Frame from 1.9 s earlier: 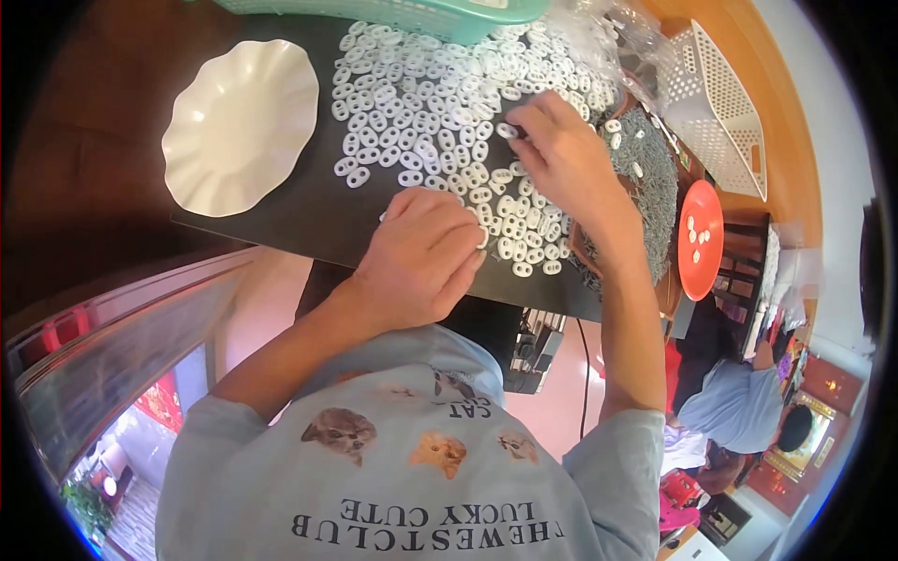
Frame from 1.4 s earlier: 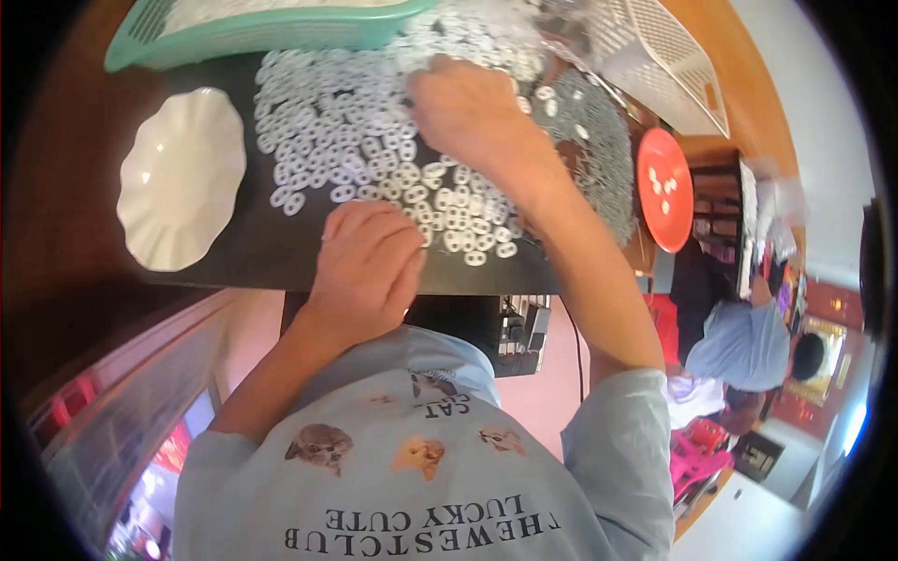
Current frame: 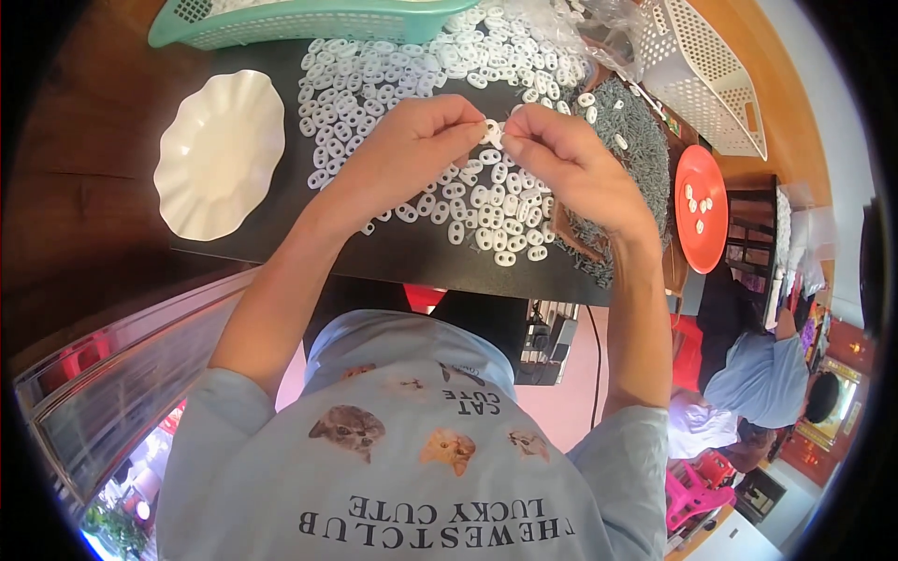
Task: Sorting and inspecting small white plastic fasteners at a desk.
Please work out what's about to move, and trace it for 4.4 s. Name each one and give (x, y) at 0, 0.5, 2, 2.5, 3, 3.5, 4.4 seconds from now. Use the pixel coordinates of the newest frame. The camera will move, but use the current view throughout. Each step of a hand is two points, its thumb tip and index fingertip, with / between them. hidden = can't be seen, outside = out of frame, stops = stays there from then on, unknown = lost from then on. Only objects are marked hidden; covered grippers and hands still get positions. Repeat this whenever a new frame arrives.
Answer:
small white plastic fastener insert: (492, 133) (498, 164) (514, 257) (493, 253) (536, 225) (524, 232) (515, 235)
small grey metal spring clip: hidden hidden hidden hidden (566, 203) (533, 218) (524, 223)
left hand: (479, 132)/(480, 141) (486, 156)/(478, 170) (499, 266)/(498, 268) (486, 265)/(485, 268) (523, 226)/(540, 222) (512, 225)/(536, 218) (502, 236)/(513, 238)
right hand: (513, 144)/(521, 153) (508, 170)/(514, 179) (545, 246)/(549, 236) (615, 180)/(616, 175) (592, 219)/(594, 211) (552, 219)/(555, 212) (540, 227)/(545, 231)

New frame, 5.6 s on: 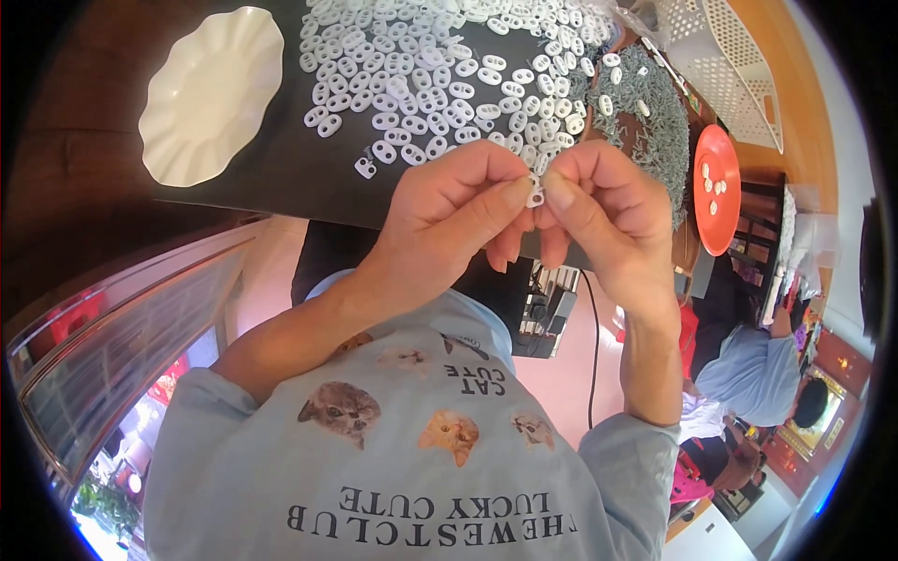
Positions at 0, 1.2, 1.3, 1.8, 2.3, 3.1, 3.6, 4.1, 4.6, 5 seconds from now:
small white plastic fastener insert: (535, 195) hidden hidden (496, 133) (520, 177) (523, 182) (517, 184) (514, 183) (510, 183) (504, 183)
white oval two-hole fastener shell: hidden (495, 55) (500, 50) (518, 110) (556, 146) (546, 160) (534, 158) (527, 163) (520, 168) (513, 174)
left hand: (520, 182)/(531, 197) (480, 163)/(484, 175) (480, 161)/(484, 173) (475, 136)/(498, 134) (497, 174)/(511, 176) (508, 181)/(518, 185) (499, 177)/(514, 185) unknown
right hand: (555, 183)/(549, 189) (504, 57)/(510, 44) (504, 52)/(506, 37) (518, 114)/(513, 110) (567, 145)/(562, 156) (558, 166)/(553, 170) (550, 159)/(541, 160) unknown

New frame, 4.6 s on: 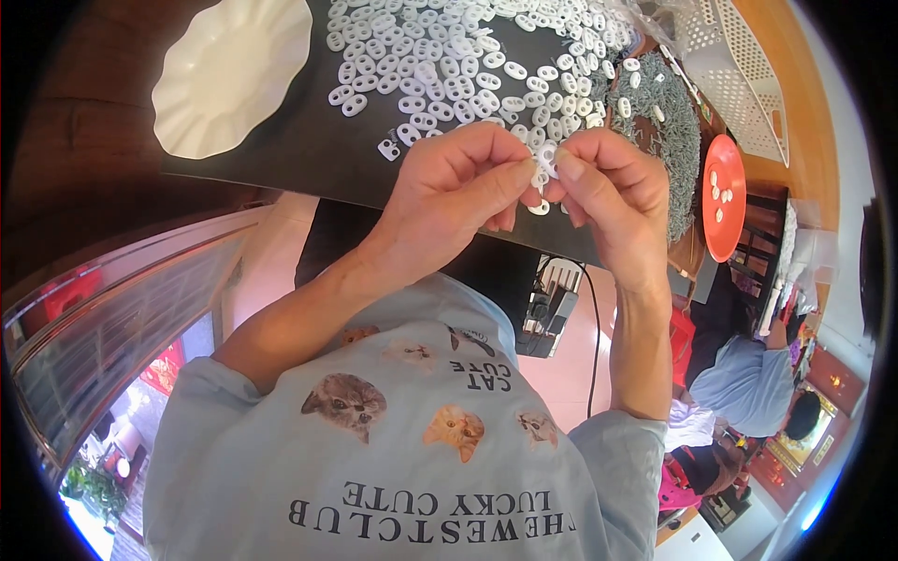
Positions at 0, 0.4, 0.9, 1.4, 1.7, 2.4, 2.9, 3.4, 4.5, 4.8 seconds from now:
small white plastic fastener insert: (537, 174) (531, 174) (538, 183) (535, 196) (530, 185) (536, 208) hidden hidden hidden hidden
white oval two-hole fastener shell: (547, 160) (540, 165) (548, 172) (548, 188) (536, 178) (540, 201) (533, 216) (535, 217) hidden hidden
left hand: (523, 168)/(535, 176) (515, 165)/(525, 175) (520, 171)/(533, 179) (530, 162)/(541, 181) (527, 151)/(536, 178) (530, 183)/(528, 207) (523, 196)/(506, 225) (525, 204)/(511, 233) (509, 186)/(508, 176) (507, 187)/(506, 180)
right hand: (562, 163)/(557, 173) (549, 174)/(548, 171) (545, 198)/(558, 162) (552, 208)/(560, 175) (527, 194)/(545, 164) (521, 221)/(545, 185) (506, 232)/(535, 202) (514, 237)/(539, 212) (686, 153)/(685, 168) (578, 45)/(574, 29)

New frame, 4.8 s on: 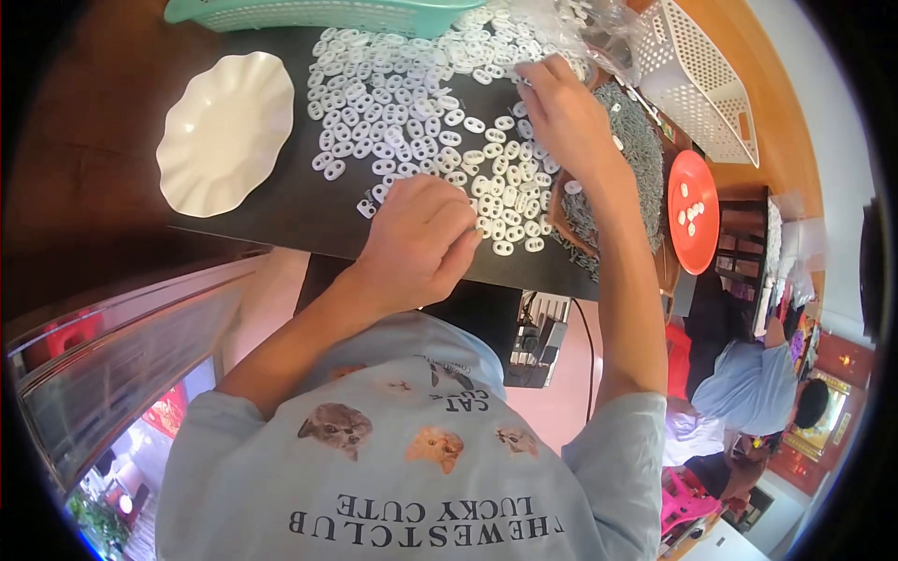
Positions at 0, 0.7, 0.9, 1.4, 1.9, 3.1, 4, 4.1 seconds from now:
small white plastic fastener insert: hidden hidden hidden hidden (491, 207) (493, 244) (496, 198) (492, 197)
left hand: (469, 233)/(467, 227) (464, 233)/(464, 228) (463, 235)/(463, 228) (465, 237)/(464, 228) (478, 219)/(476, 197) (490, 242)/(486, 251) (490, 189)/(499, 193) (484, 187)/(493, 194)
right hand: (528, 91)/(524, 76) (495, 80)/(490, 70) (494, 80)/(492, 72) (491, 87)/(498, 84) (495, 194)/(491, 209) (614, 169)/(617, 166) (527, 197)/(528, 186) (522, 198)/(517, 187)

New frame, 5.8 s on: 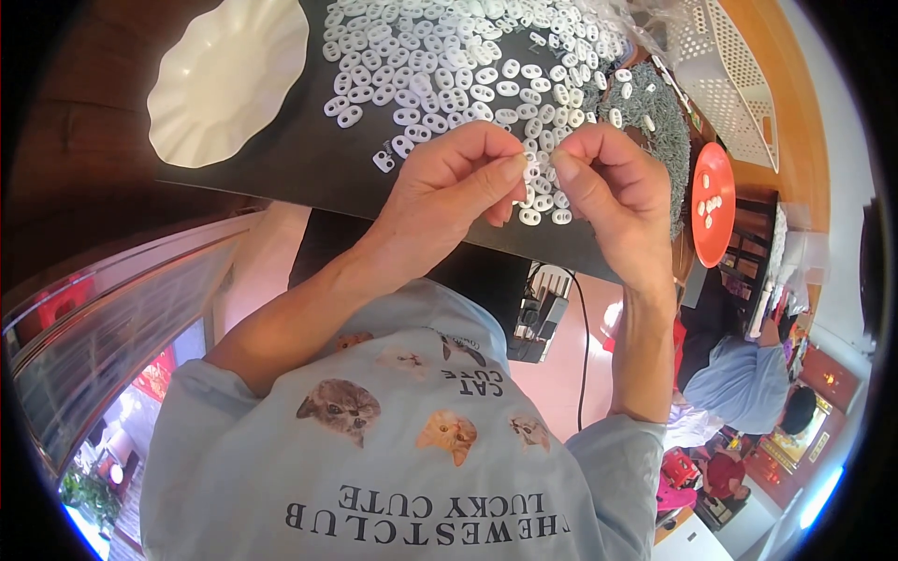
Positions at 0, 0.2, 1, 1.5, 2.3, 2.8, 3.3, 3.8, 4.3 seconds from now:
small white plastic fastener insert: (529, 165) (529, 168) (530, 178) (528, 189) (524, 193) (498, 167) (494, 164) (483, 151) (500, 161)
small grey metal spring clip: (549, 161) (540, 160) (540, 171) (531, 178) hidden hidden hidden hidden hidden
white oval two-hole fastener shell: hidden hidden hidden hidden hidden (529, 91) (507, 80) (509, 120) (538, 153)
right hand: (557, 165)/(562, 169) (550, 161)/(551, 168) (552, 176)/(557, 183) (541, 184)/(546, 191) (539, 192)/(539, 200) (535, 99)/(533, 82) (516, 86)/(520, 73) (518, 118)/(510, 112) (547, 150)/(539, 148)

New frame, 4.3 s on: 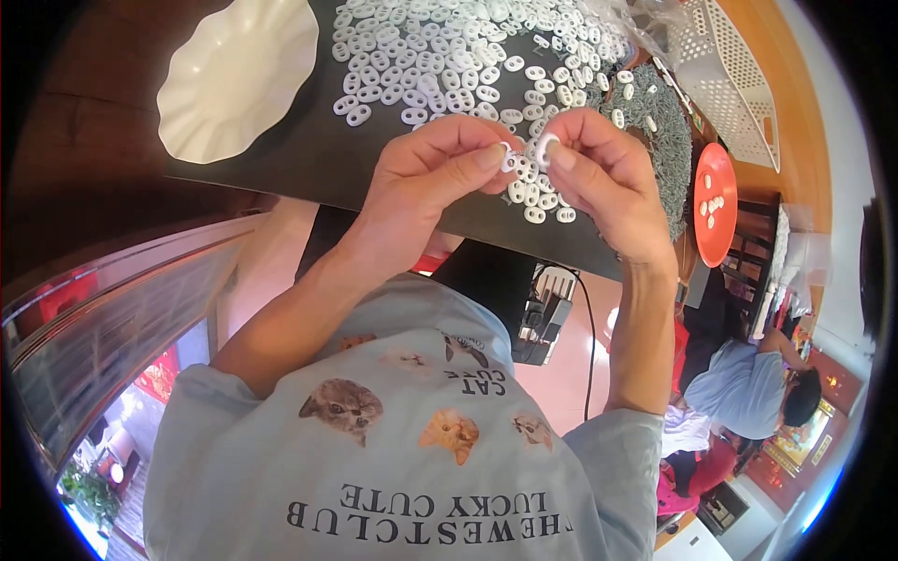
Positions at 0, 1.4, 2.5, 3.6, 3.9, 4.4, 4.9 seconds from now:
small white plastic fastener insert: (508, 157) (524, 189) (516, 179) (530, 196) (534, 198) hidden hidden
white oval two-hole fastener shell: (544, 150) (554, 189) (529, 173) (537, 189) (540, 193) (526, 203) (522, 223)
left hand: (488, 150)/(510, 150) (516, 182)/(514, 192) (507, 177)/(507, 188) (521, 177)/(520, 187) (525, 182)/(519, 194) (515, 185)/(513, 205) (508, 199)/(497, 224)
right hand: (553, 147)/(545, 146) (567, 197)/(567, 188) (535, 176)/(539, 184) (533, 210)/(545, 178) (533, 212)/(544, 181) (521, 218)/(541, 193) (512, 233)/(534, 214)

